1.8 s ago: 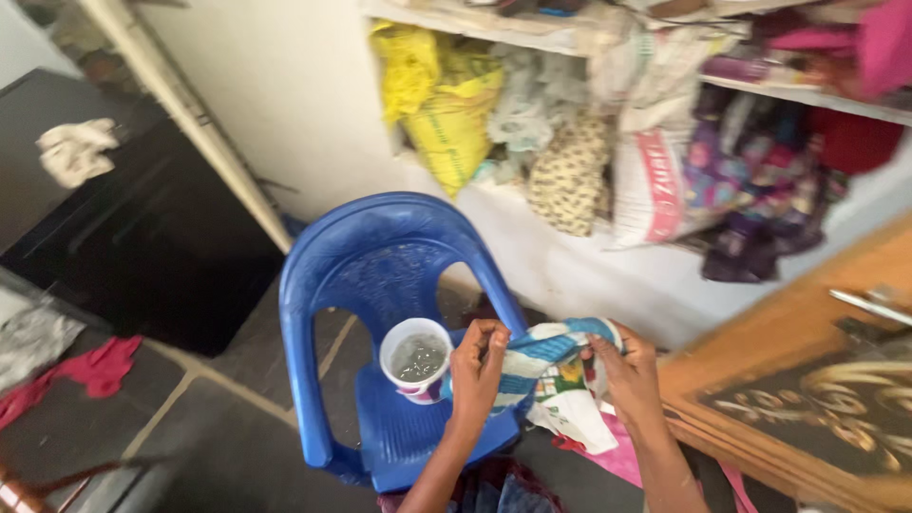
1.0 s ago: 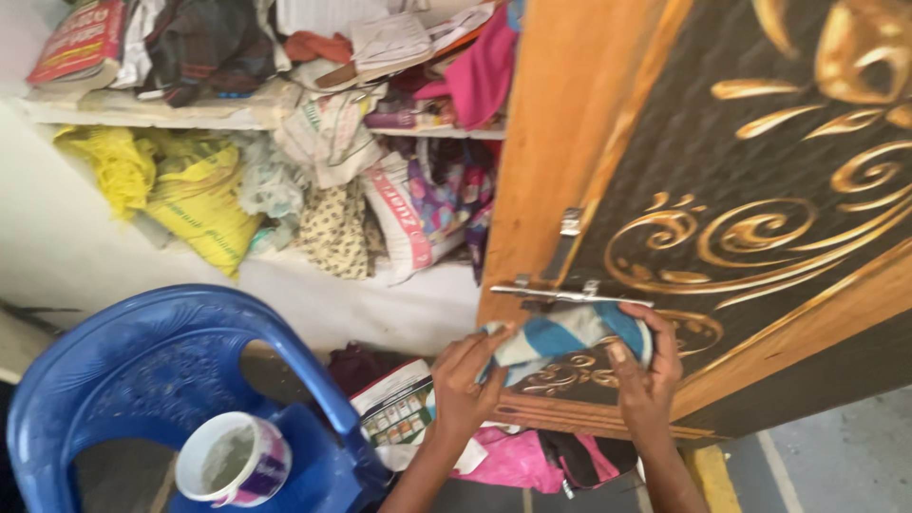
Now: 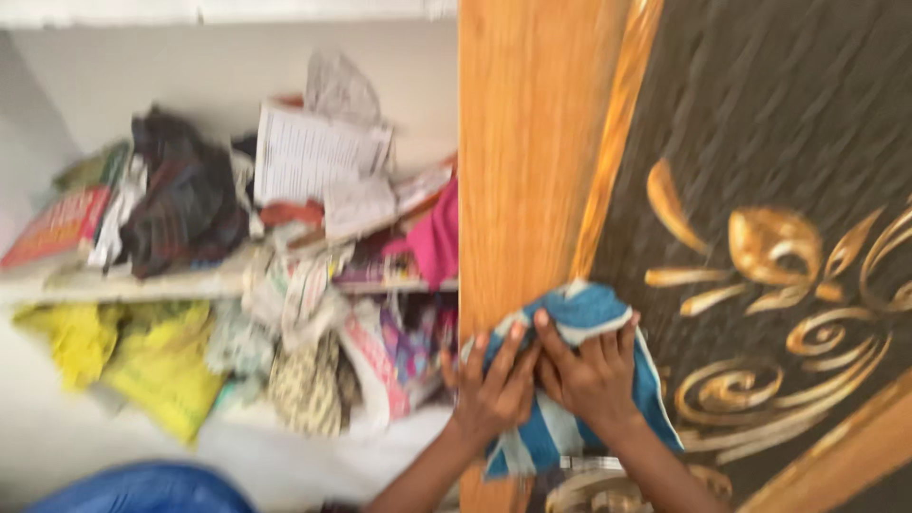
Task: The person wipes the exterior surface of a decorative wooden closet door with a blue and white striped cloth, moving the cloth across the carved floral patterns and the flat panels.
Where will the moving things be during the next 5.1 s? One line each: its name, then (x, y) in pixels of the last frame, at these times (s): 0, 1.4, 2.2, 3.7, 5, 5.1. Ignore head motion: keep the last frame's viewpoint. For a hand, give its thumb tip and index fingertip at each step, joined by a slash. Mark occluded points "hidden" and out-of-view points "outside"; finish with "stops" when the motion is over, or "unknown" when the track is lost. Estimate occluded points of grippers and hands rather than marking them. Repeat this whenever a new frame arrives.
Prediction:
blue and white striped cloth: (573, 382) (613, 271) (677, 183) outside (655, 86) (648, 87)
left hand: (529, 364)/(535, 333) (594, 255)/(574, 192) (662, 160)/(654, 81) outside (638, 22)/outside (630, 33)/outside
right hand: (538, 348)/(536, 310) (588, 228)/(581, 172) (656, 136)/(667, 53) outside outside outside

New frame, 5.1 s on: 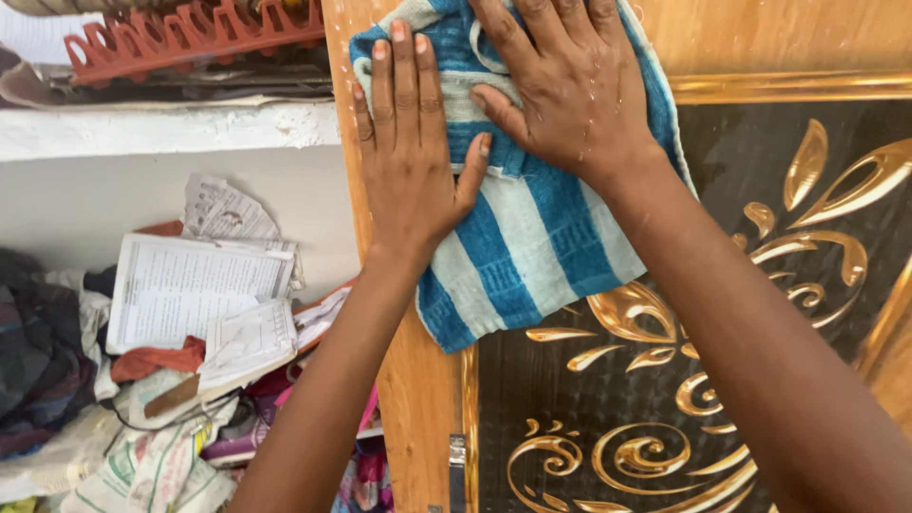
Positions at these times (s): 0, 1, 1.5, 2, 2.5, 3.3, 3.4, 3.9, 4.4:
blue and white striped cloth: (516, 185) (594, 120) (632, 89) (530, 127) (548, 210) outside outside outside (903, 173)

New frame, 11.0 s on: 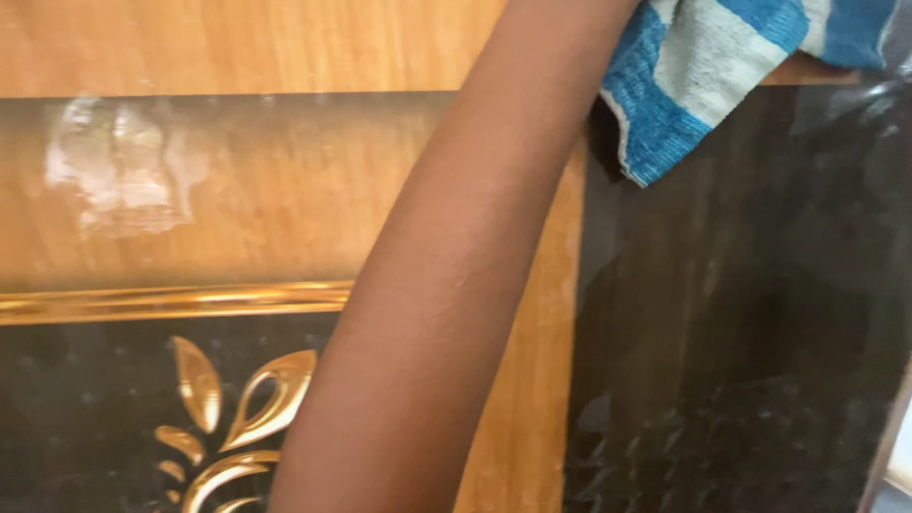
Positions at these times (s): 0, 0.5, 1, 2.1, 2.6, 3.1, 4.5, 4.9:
blue and white striped cloth: hidden hidden (765, 299) (510, 319) (266, 350) (20, 403) outside outside

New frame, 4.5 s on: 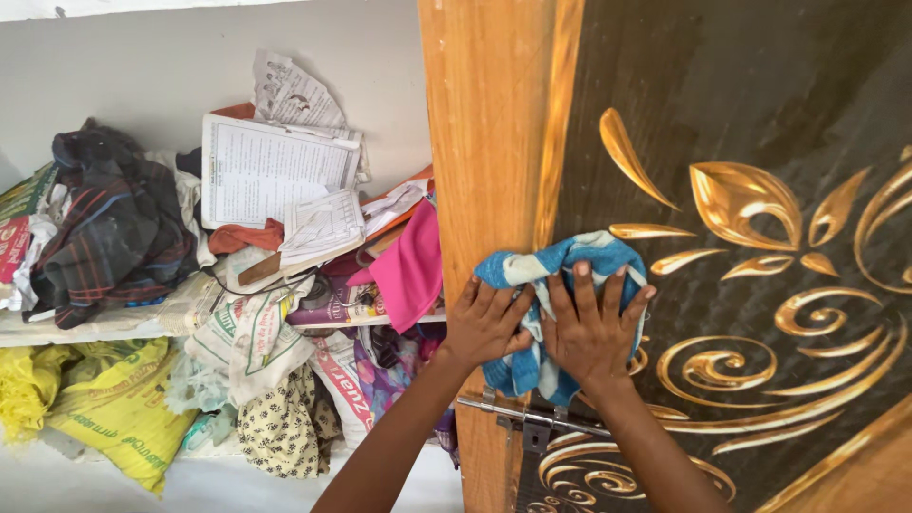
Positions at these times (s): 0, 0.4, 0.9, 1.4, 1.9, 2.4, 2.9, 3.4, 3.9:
blue and white striped cloth: (549, 306) (565, 271) (667, 253) (833, 244) outside outside outside outside outside
left hand: (533, 326)/(530, 280) (544, 307)/(540, 252) (640, 288)/(652, 222) (860, 281)/(871, 175) outside outside outside outside outside
right hand: (545, 303)/(553, 266) (556, 266)/(560, 224) (638, 253)/(668, 202) (778, 238)/(873, 180) (869, 325)/outside outside outside outside outside

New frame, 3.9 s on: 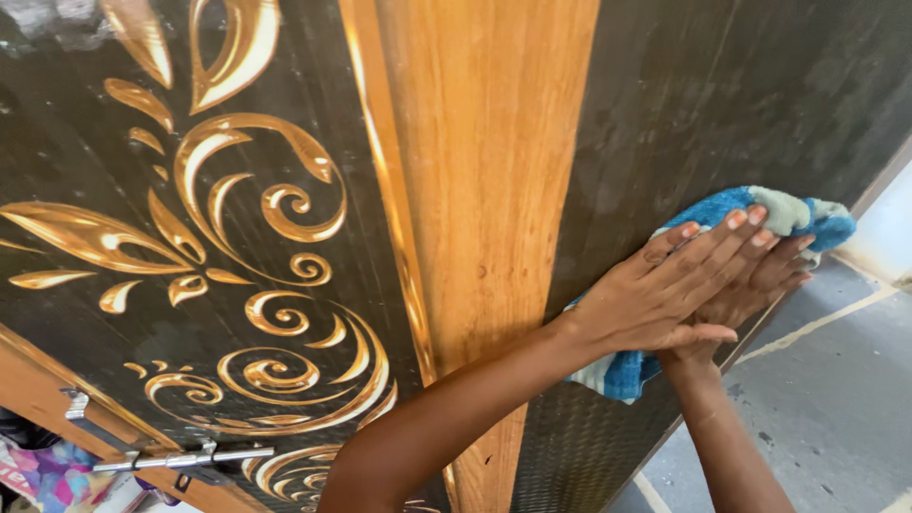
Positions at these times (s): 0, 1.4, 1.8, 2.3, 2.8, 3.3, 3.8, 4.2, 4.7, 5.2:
blue and white striped cloth: (705, 278) (286, 336) (222, 346) (51, 361) (108, 430) (186, 411) (123, 463) (82, 443) (167, 469) (173, 374)
left hand: (741, 352)/(763, 251) (300, 367)/(258, 311) (236, 377)/(189, 316) (44, 384)/outside (50, 453)/(42, 424) (178, 432)/(171, 398) (110, 485)/(110, 457) (91, 456)/(86, 430) (183, 478)/(181, 460) (195, 440)/(175, 411)
right hand: (672, 274)/(740, 249) (274, 360)/(281, 308) (217, 357)/(209, 316) (71, 362)/(30, 325) (63, 448)/(38, 434) (209, 421)/(192, 390) (133, 485)/(101, 466) (109, 465)/(71, 437) (173, 468)/(157, 465) (138, 386)/(104, 353)

